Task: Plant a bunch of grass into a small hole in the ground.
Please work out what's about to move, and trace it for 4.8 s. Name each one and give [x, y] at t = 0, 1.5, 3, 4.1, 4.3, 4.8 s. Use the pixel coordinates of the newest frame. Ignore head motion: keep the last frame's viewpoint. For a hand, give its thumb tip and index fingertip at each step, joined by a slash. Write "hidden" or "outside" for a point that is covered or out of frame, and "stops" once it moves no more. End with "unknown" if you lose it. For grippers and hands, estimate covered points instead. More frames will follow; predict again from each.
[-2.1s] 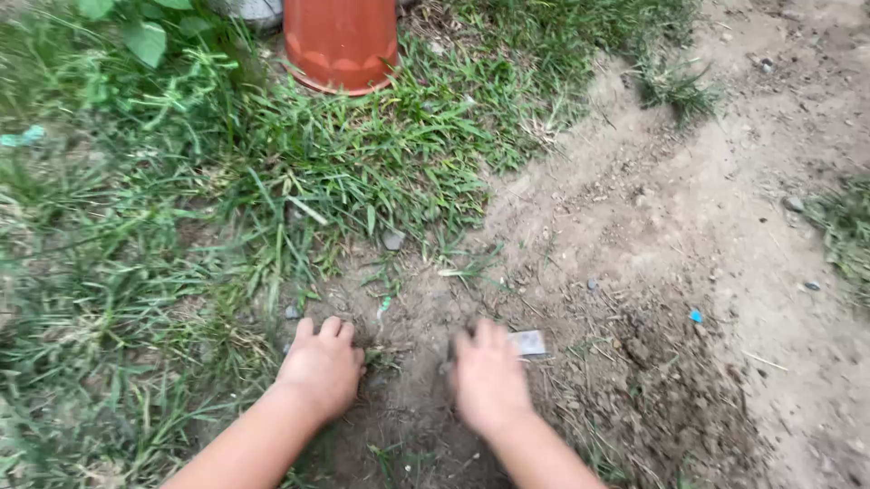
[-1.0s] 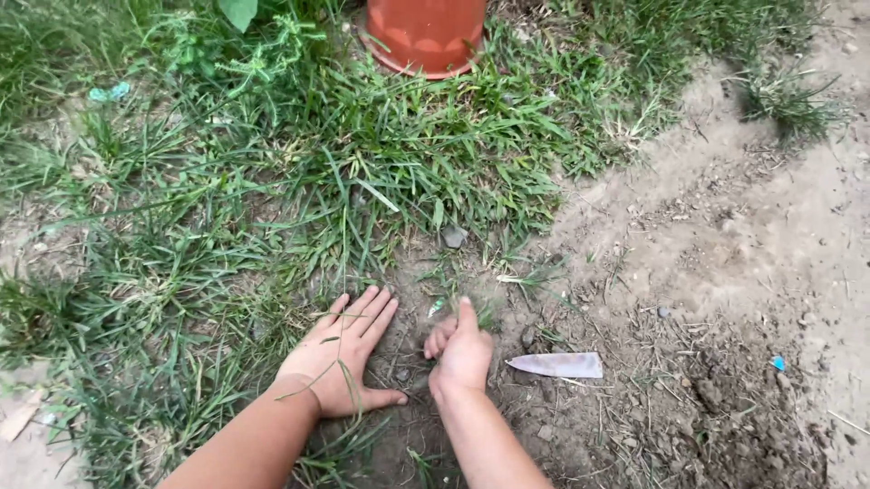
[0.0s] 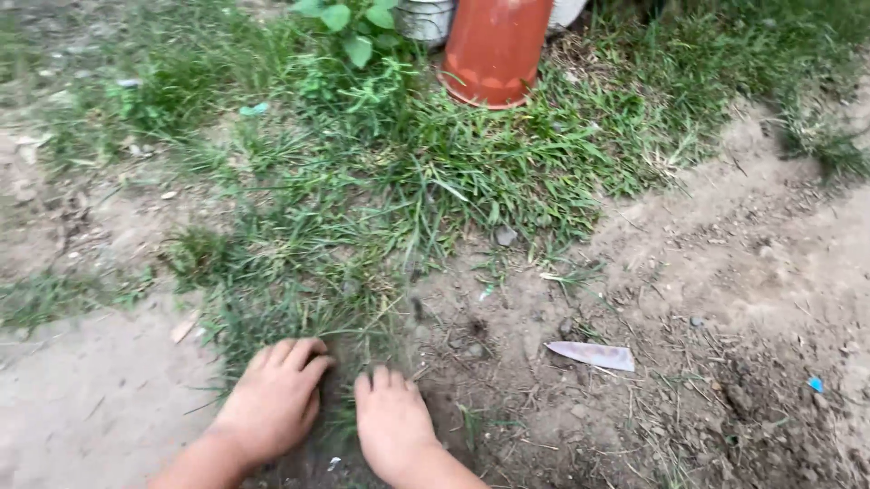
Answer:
small handful of grass: hidden [374, 343] [391, 429] [659, 401] [699, 485] hidden
left hand: [315, 393]/[334, 358] [291, 384]/[277, 347] [351, 409]/[342, 416] [466, 408]/[454, 406] [526, 447]/[532, 420] outside
right hand: [370, 416]/[368, 384] [356, 339]/[355, 354] [377, 440]/[386, 400] [637, 359]/[634, 371] [722, 485]/[691, 443] [835, 307]/[741, 303]

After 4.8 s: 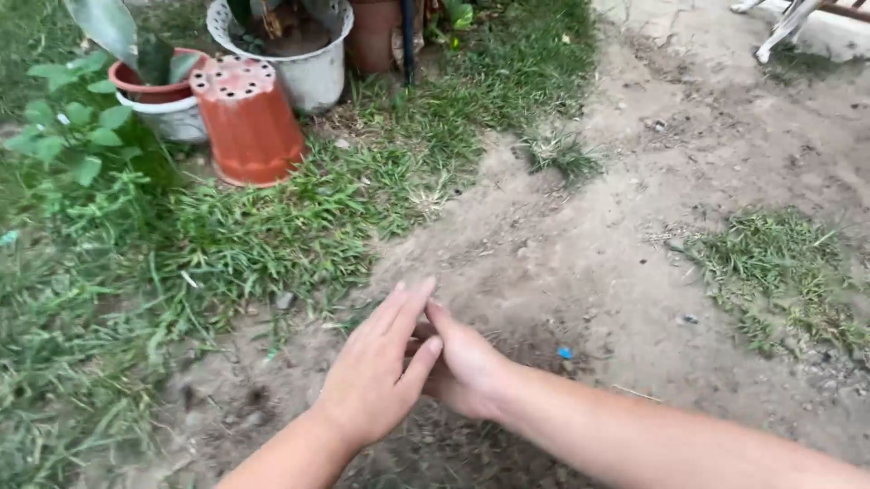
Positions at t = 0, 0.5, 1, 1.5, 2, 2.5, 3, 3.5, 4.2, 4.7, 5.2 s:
knife blade: [387, 388] [387, 388] [378, 385] [368, 362] [399, 339] [394, 329] [383, 336] [368, 333] [352, 332] [388, 332] [389, 318]
left hand: [434, 350]/[425, 290] [446, 267]/[419, 239] [238, 394]/[268, 345] [302, 297]/[306, 264] [312, 301]/[304, 273] [333, 302]/[321, 273] [325, 253]/[332, 276] [276, 260]/[287, 277] [267, 307]/[250, 299] [278, 314]/[256, 302] [255, 282]/[249, 286]
right hand: [430, 300]/[387, 316] [455, 271]/[439, 256] [408, 387]/[398, 367] [379, 358]/[373, 352] [400, 334]/[397, 329] [396, 323]/[393, 320] [384, 322]/[385, 325] [358, 317]/[372, 326] [344, 318]/[353, 311] [379, 318]/[390, 318] [381, 306]/[392, 313]

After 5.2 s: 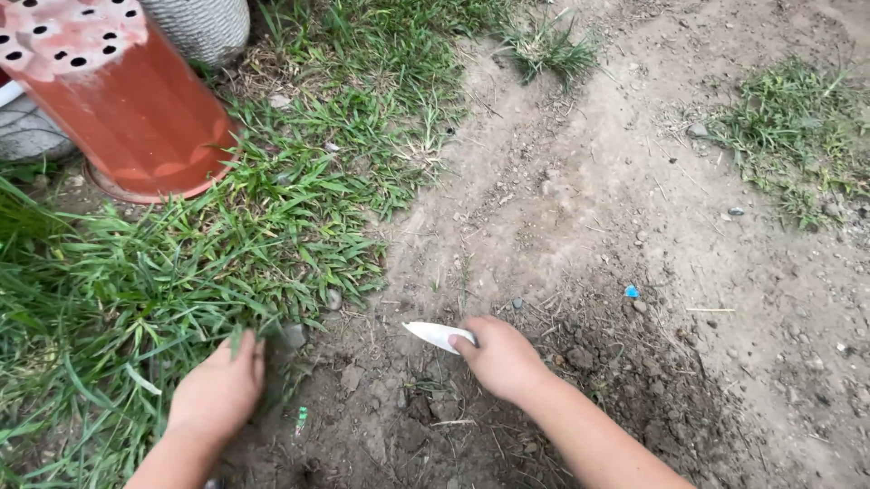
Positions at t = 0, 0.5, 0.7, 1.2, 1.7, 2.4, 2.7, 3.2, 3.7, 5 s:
knife blade: [444, 337] [447, 341] [442, 340] [459, 338] [498, 341] [673, 315] [718, 311] [626, 289] hidden hidden
left hand: [262, 353]/[253, 357] [298, 362]/[299, 350] [301, 355]/[300, 351] [263, 395]/[252, 394] [286, 358]/[280, 353] [529, 316]/[502, 313] [618, 339]/[595, 341] [624, 413]/[602, 418] [561, 333]/[539, 305] [453, 394]/[431, 366]
right hand: [454, 340]/[463, 340] [455, 341]/[464, 344] [450, 341]/[461, 343] [466, 342]/[474, 345] [506, 343]/[515, 346] [720, 318]/[707, 313] [770, 313]/[756, 311] [682, 289]/[662, 278] [678, 355]/[662, 348] [575, 339]/[546, 336]

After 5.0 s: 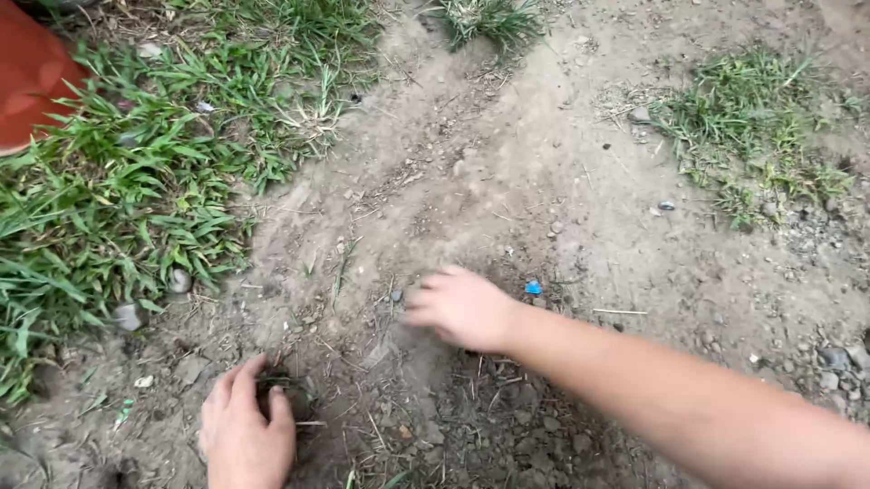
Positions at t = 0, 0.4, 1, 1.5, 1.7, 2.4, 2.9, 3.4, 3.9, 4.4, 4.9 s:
knife blade: hidden hidden [432, 391] [423, 385] [403, 307] [380, 309] stops
large bunch of pulled grass: hidden [364, 475] [364, 475] [364, 475] [364, 475] [364, 475] [364, 475] [364, 475] outside outside outside
left hand: [284, 391]/[263, 359] [272, 406]/[250, 375] [197, 418]/[163, 393] [297, 406]/[282, 363] [289, 403]/[285, 384] outside/[106, 487] outside outside outside outside outside
right hand: [436, 331]/[404, 326] [452, 372]/[420, 380] [459, 352]/[437, 353] [457, 360]/[426, 356] [436, 319]/[421, 317] [179, 293]/[210, 312] outside outside outside outside outside

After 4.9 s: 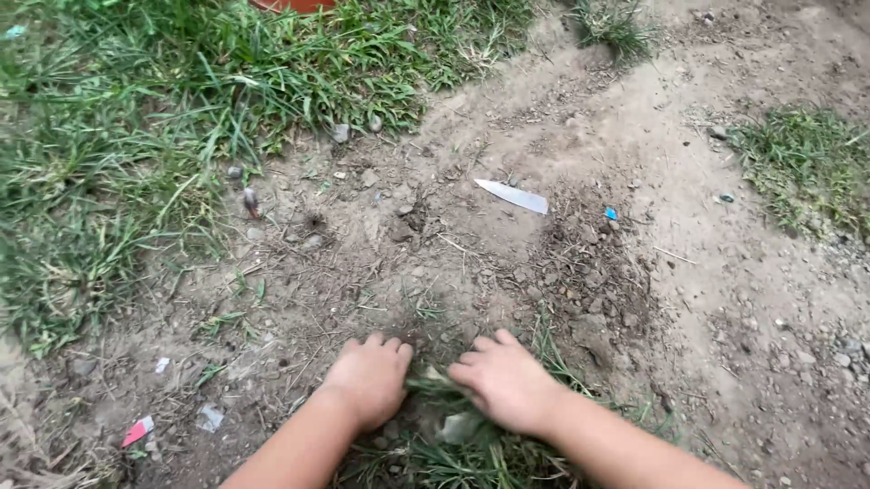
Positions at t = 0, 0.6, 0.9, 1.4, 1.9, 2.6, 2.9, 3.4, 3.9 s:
left hand: [400, 385]/[400, 357] [351, 388]/[340, 374] [319, 367]/[309, 336] [326, 351]/[314, 335] [342, 376]/[334, 359] [368, 379]/[359, 350] [389, 365]/[374, 350] [371, 351]/[359, 340] [354, 344]/[348, 318]
right hand: [476, 396]/[468, 385] [405, 393]/[412, 351] [398, 374]/[424, 362] [394, 368]/[415, 372] [401, 367]/[418, 369] [393, 358]/[398, 346] [396, 335]/[396, 337] [391, 345]/[387, 337] [398, 315]/[402, 347]

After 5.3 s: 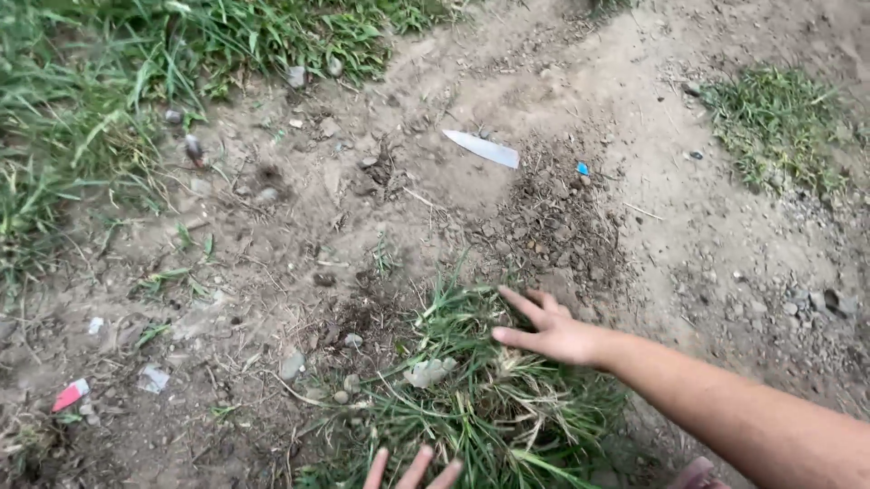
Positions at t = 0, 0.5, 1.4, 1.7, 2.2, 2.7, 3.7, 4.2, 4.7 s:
large bunch of pulled grass: [489, 394] [494, 428] [447, 399] [423, 363] [437, 398] [402, 378] hidden hidden hidden
left hand: outside/[464, 476] [412, 471]/[457, 377] [445, 451]/[404, 350] [414, 383]/[397, 312] [393, 482]/[379, 346] [415, 454]/[379, 344] outside unknown
right hand: [491, 336]/[498, 288] [486, 354]/[493, 314] [439, 390]/[485, 353] [409, 339]/[449, 315] [447, 363]/[452, 294] [381, 393]/[406, 335] unknown

